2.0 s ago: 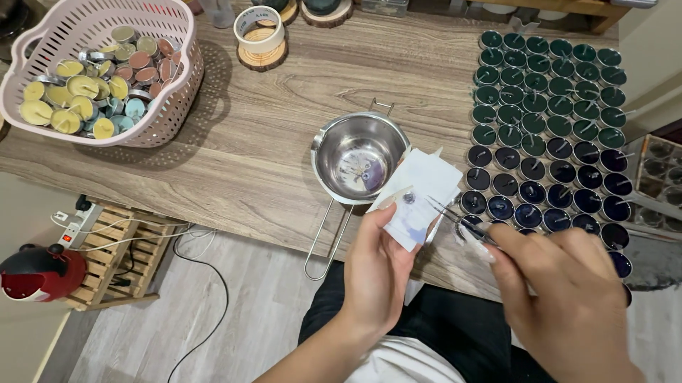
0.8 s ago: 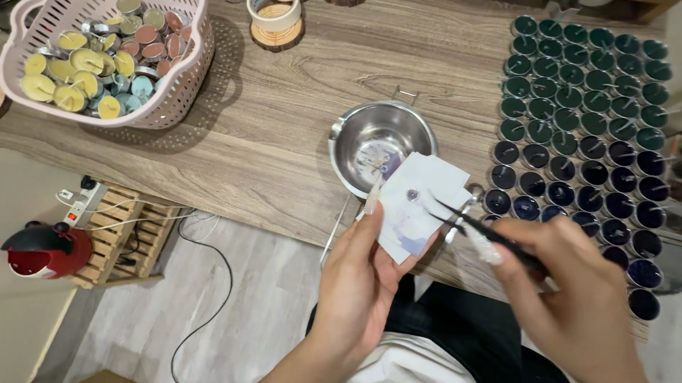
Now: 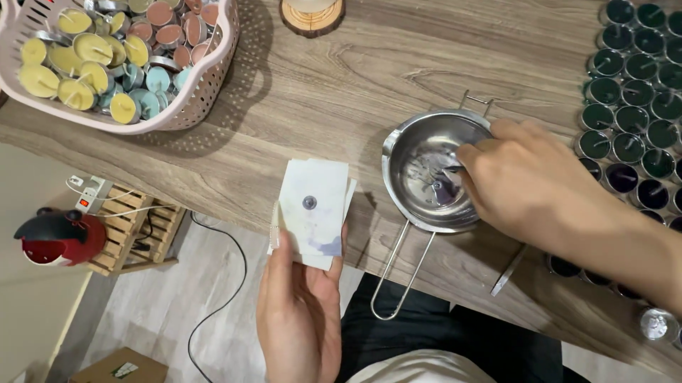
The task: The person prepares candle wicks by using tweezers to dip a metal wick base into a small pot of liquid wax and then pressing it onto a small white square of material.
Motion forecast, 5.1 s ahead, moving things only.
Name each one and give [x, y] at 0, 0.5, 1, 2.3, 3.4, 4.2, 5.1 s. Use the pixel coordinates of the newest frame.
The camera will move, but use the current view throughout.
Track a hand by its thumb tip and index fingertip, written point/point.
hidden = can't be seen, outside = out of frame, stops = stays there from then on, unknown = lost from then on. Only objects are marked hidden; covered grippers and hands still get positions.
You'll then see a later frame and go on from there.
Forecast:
stained white tissue: [313, 212] [366, 215] [493, 245] [511, 253] [522, 261] [513, 252] [527, 256]
black tweezers: [456, 167] [489, 155] [552, 238] [550, 246] [551, 249] [565, 257] [574, 260]
round metal wick base: [309, 202] [361, 203] [490, 229] [507, 237] [515, 243] [507, 235] [527, 239]
short waxed wick string: hidden hidden [499, 201] [501, 208] [502, 209] [510, 221] [514, 225]
left hand: [274, 238]/[303, 206] [315, 236]/[345, 197] [428, 257]/[466, 226] [445, 259]/[489, 231] [459, 260]/[503, 237] [453, 265]/[503, 242] [467, 258]/[508, 238]
right hand: [468, 180]/[469, 156] [526, 177]/[522, 169] [585, 269]/[575, 256] [591, 282]/[579, 269] [586, 279]/[580, 267] [594, 291]/[600, 271] [591, 288]/[610, 256]

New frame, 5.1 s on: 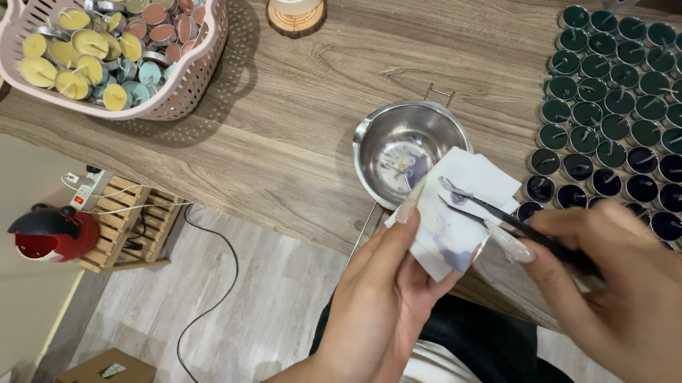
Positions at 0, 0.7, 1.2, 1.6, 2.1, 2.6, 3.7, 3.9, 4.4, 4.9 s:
stained white tissue: [458, 212] [455, 201] [452, 206] [458, 212] [460, 213] [459, 215] [461, 219] [461, 220] [461, 214] [471, 206]
black tweezers: [514, 226] [540, 187] [510, 181] [539, 194] [524, 216] [525, 214] [522, 220] [521, 221] [523, 226] [554, 223]
round metal wick base: [458, 197] [456, 188] [456, 194] [459, 198] [464, 198] [469, 197] [471, 203] [470, 203] [467, 198] [469, 191]
short waxed wick string: [448, 185] [447, 177] [445, 181] [485, 171] [480, 182] [483, 178] [483, 187] [481, 189] [484, 190] [488, 194]
left hand: [405, 213]/[447, 201] [400, 206]/[446, 194] [404, 213]/[446, 196] [397, 214]/[439, 195] [402, 216]/[444, 210] [407, 213]/[454, 205] [408, 217]/[457, 209] [407, 218]/[456, 205] [408, 210]/[455, 203] [428, 201]/[460, 225]
right hand: [527, 249]/[544, 221] [597, 192]/[593, 169] [532, 220]/[532, 185] [546, 220]/[544, 208] [526, 233]/[517, 220] [524, 232]/[515, 217] [526, 234]/[522, 222] [525, 235]/[525, 224] [527, 243]/[532, 225] [558, 237]/[563, 222]

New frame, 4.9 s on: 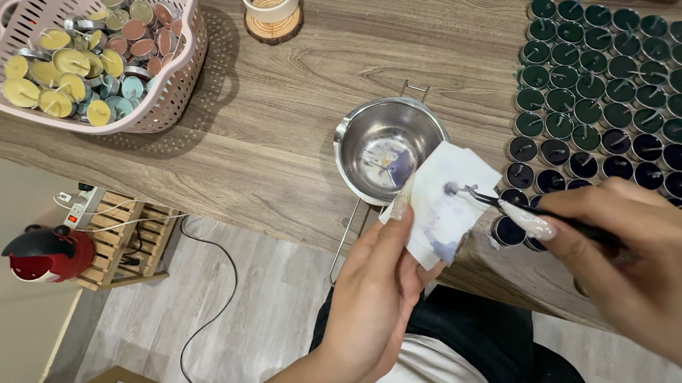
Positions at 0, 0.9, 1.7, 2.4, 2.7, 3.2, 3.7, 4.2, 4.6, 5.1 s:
stained white tissue: [445, 202] [414, 194] [423, 205] [320, 179] [278, 189] [270, 183] [307, 203] [367, 243] [375, 243] [379, 244]
black tweezers: [533, 214] [652, 293] [572, 271] [610, 239] [429, 152] [392, 156] [398, 151] [397, 158] [393, 160] [398, 147]
round metal wick base: [451, 188] [593, 249] [514, 247] hidden hidden hidden hidden hidden hidden hidden
left hand: [403, 199]/[437, 221] [383, 201]/[397, 175] [387, 210]/[408, 193] [286, 199]/[307, 169] [239, 212]/[263, 181] [232, 203]/[260, 180] [272, 216]/[302, 198] [332, 251]/[352, 236] [347, 250]/[363, 234] [352, 244]/[369, 240]
right hand: [537, 228]/[542, 212] [641, 297]/[636, 292] [561, 275]/[563, 270] [591, 240]/[608, 228] [433, 157]/[438, 143] [416, 160]/[411, 150] [410, 158]/[412, 149] [421, 160]/[410, 148] [420, 160]/[414, 152] [408, 155]/[415, 154]

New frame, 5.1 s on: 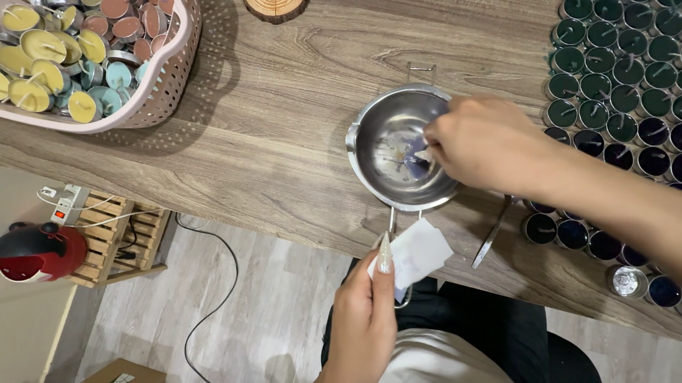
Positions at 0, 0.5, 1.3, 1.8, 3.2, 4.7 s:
stained white tissue: [413, 255] [386, 253] [486, 221] [495, 216] [408, 163] [413, 185]
black tweezers: [427, 144] [461, 132] [589, 180] [552, 202] [481, 262] hidden
wick with round metal base: hidden hidden [525, 185] [467, 189] [516, 135] [627, 82]
left hand: [384, 258]/[398, 249] [355, 264]/[366, 241] [431, 239]/[464, 177] [438, 220]/[478, 202] [384, 180]/[391, 158] [389, 183]/[399, 171]
right hand: [437, 152]/[444, 149] [462, 138]/[469, 133] [596, 191]/[591, 166] [627, 260]/[579, 197] [611, 186]/[613, 151] [609, 297]/[601, 276]

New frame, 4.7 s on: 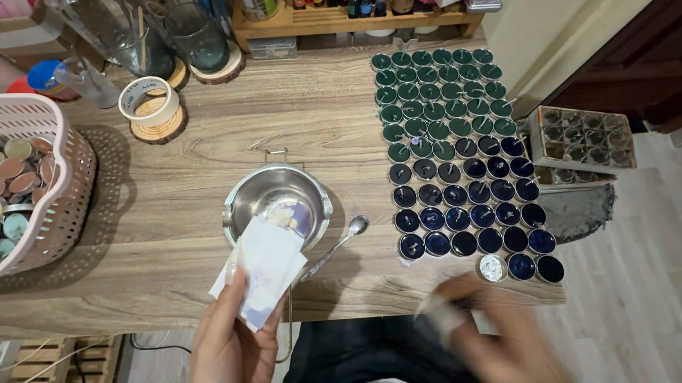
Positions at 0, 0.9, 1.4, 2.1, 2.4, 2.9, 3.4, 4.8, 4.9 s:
stained white tissue: [264, 268] [310, 283] [311, 286] [314, 285] [312, 285] [311, 286] [307, 284] [359, 257] [360, 264]
black tweezers: hidden [456, 129] [445, 128] [450, 121] [439, 125] [438, 126] [439, 128] [421, 241] [419, 252]
left hand: [231, 276]/[255, 258] [277, 271]/[290, 268] [277, 274]/[290, 272] [274, 280]/[286, 279] [272, 281]/[285, 282] [269, 284]/[283, 285] [270, 279]/[284, 280] [335, 265]/[358, 235] [337, 265]/[361, 241]
right hand: [450, 317]/[444, 299] [449, 140]/[448, 136] [437, 140]/[438, 136] [445, 132]/[446, 129] [432, 138]/[433, 135] [432, 137]/[432, 133] [433, 138]/[434, 136] [404, 234]/[401, 231] [401, 246]/[400, 242]

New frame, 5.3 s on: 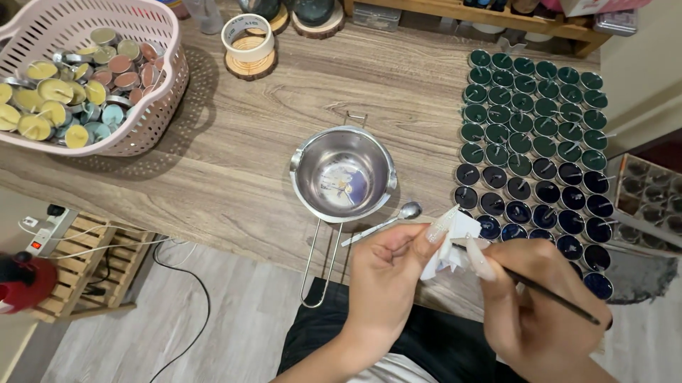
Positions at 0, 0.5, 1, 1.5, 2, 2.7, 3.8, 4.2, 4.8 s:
stained white tissue: [450, 243] [444, 237] [445, 235] [443, 228] [452, 233] [454, 232] [448, 266] [457, 257] [428, 241]
black tweezers: [527, 282] [536, 233] [565, 259] [560, 272] [569, 282] [546, 269] [540, 242] [550, 256] [590, 242]
wick with round metal base: hidden hidden [437, 227] [440, 221] [447, 227] hidden hidden hidden [483, 244]
left hand: [437, 232]/[448, 228] [429, 234]/[423, 230] [416, 230]/[438, 236] [391, 221]/[443, 221] [409, 233]/[452, 238] [420, 234]/[445, 226] [435, 254]/[439, 255] [436, 255]/[445, 243] [407, 239]/[416, 229]
right hand: [485, 254]/[492, 251] [516, 231]/[508, 228] [537, 241]/[536, 240] [528, 257]/[535, 241] [533, 261]/[538, 254] [511, 254]/[516, 245] [522, 242]/[513, 243] [518, 250]/[511, 242] [586, 236]/[570, 229]

